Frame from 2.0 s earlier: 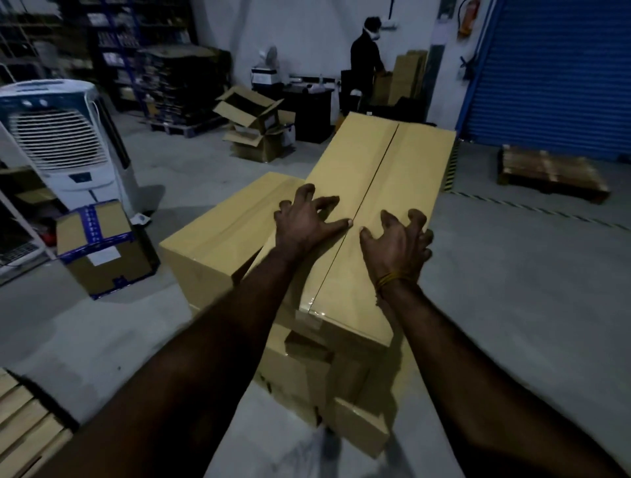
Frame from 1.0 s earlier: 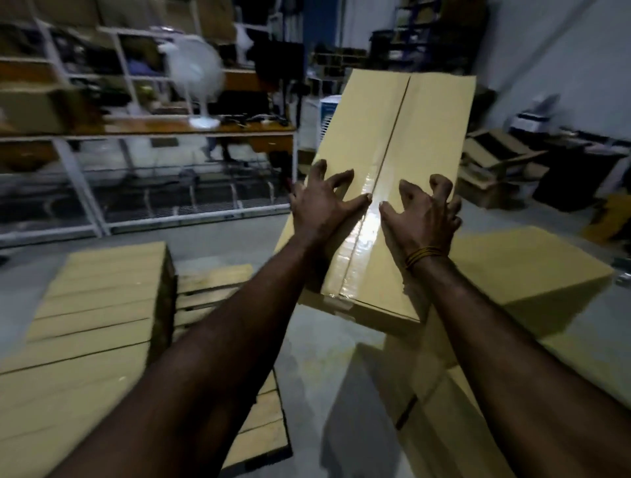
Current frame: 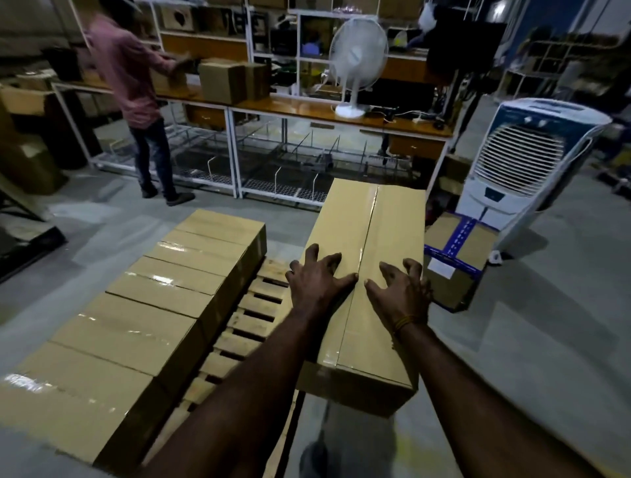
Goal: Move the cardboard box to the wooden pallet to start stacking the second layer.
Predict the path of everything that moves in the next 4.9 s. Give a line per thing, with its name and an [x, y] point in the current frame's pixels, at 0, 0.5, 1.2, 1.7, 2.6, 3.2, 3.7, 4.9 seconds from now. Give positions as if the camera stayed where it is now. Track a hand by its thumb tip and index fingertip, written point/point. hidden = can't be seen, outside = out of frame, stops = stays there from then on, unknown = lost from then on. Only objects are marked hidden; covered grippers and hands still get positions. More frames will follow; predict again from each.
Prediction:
long taped cardboard box: [362, 281] [349, 243] [334, 233] [322, 243] [298, 273] [288, 282] [290, 278] [275, 271]
left hand: [356, 276]/[337, 256] [348, 213]/[333, 205] [359, 192]/[342, 191] [349, 198]/[332, 201] [327, 233]/[315, 237] [319, 251]/[309, 252] [343, 259]/[328, 253] [332, 263]/[322, 252]
right hand: [368, 280]/[382, 264] [357, 215]/[365, 206] [364, 194]/[363, 188] [352, 198]/[348, 193] [328, 231]/[321, 227] [321, 247]/[313, 241] [346, 251]/[332, 246] [337, 247]/[324, 244]

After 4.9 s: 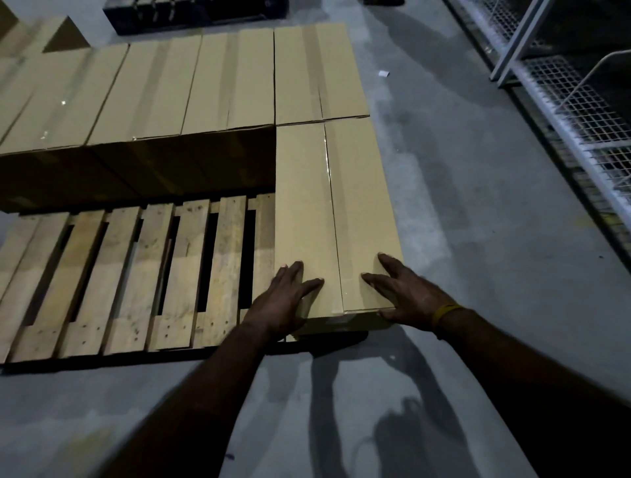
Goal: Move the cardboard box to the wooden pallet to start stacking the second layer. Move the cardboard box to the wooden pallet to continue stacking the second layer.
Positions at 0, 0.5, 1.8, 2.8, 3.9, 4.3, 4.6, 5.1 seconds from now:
left hand: [300, 318]/[319, 274] [299, 313]/[301, 267] unknown
right hand: [381, 313]/[365, 269] [334, 296]/[334, 258] unknown

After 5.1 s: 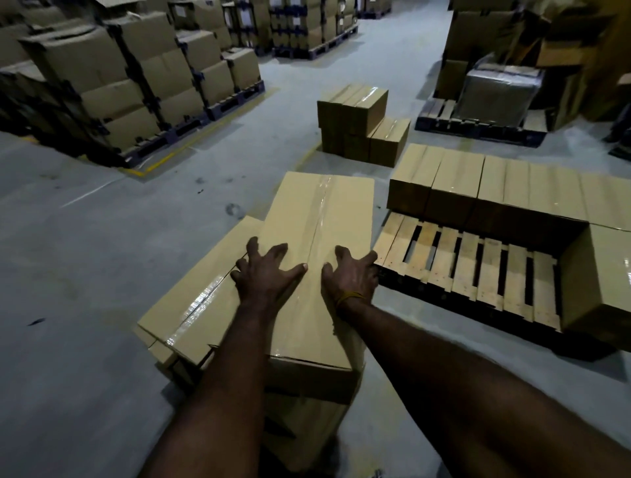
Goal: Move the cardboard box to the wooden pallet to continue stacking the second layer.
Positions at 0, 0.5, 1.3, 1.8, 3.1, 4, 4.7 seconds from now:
long taped cardboard box: [315, 271] [404, 254] [545, 247] [552, 262] [518, 298] [522, 286] [521, 268]
left hand: [305, 267]/[283, 247] [439, 244]/[415, 228] [619, 220]/[596, 209] [603, 225]/[586, 217] [561, 282]/[551, 274] [540, 310]/[553, 296] [544, 286]/[555, 277]
right hand: [328, 263]/[341, 250] [455, 242]/[468, 229] outside [615, 228]/[619, 225] [568, 286]/[569, 278] [583, 322]/[574, 302] [583, 303]/[574, 285]

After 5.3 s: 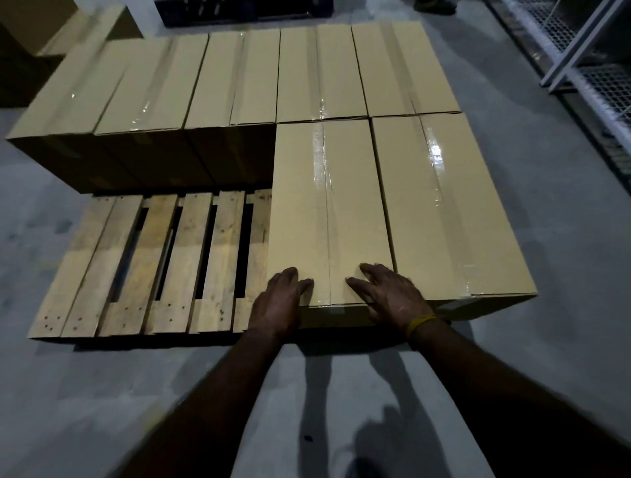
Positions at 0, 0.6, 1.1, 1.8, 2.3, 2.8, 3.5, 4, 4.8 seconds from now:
long taped cardboard box: [327, 212] [326, 230] stops
left hand: [291, 308]/[309, 273] [193, 370]/[196, 298] unknown
right hand: [371, 307]/[349, 271] [265, 347]/[257, 286] unknown

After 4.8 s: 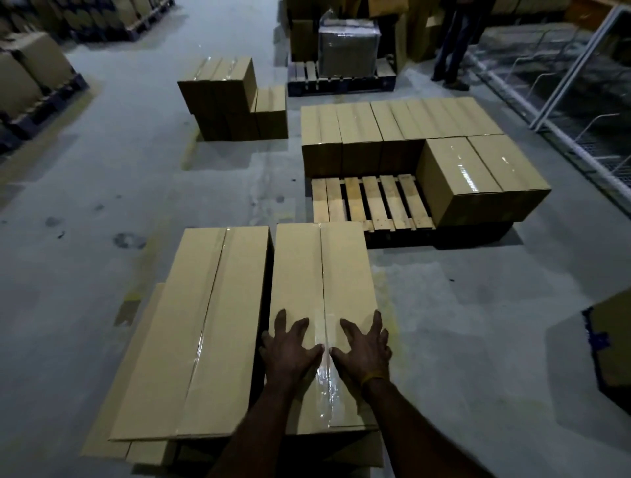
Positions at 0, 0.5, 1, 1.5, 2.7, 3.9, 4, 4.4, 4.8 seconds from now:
long taped cardboard box: [324, 320] [372, 299] [473, 245] [469, 202] [419, 204] [421, 196] [421, 193] [417, 184] [412, 177]
left hand: [324, 346]/[307, 318] [387, 309]/[368, 295] [519, 240]/[489, 230] [506, 190]/[483, 183] [430, 200]/[421, 197] [432, 221]/[433, 206] [433, 219]/[434, 205] [425, 208]/[430, 197] [417, 203]/[424, 191]
right hand: [333, 347]/[345, 319] [395, 311]/[400, 292] [530, 243]/[526, 228] [511, 193]/[508, 184] [434, 202]/[435, 195] [445, 221]/[440, 205] [445, 217]/[440, 203] [445, 208]/[439, 195] [450, 203]/[440, 192]

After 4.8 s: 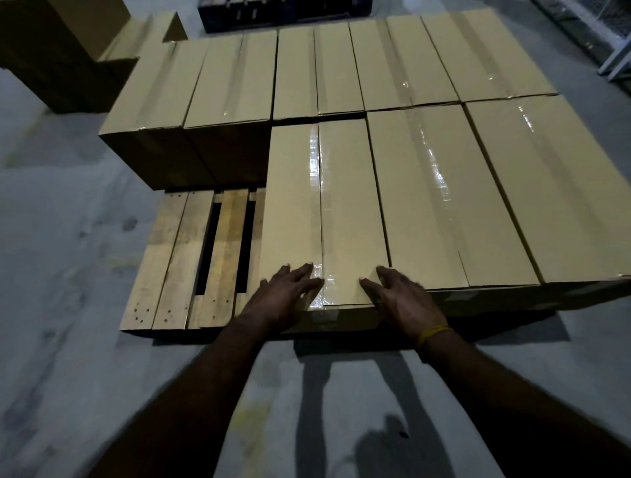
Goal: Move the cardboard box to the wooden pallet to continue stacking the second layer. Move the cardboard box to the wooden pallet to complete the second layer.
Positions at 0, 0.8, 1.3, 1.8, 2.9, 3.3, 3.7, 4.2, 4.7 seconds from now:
left hand: [292, 314]/[320, 275] [285, 299]/[319, 264] [256, 339]/[270, 283] unknown
right hand: [386, 309]/[362, 275] [373, 296]/[364, 261] [297, 322]/[306, 282] unknown

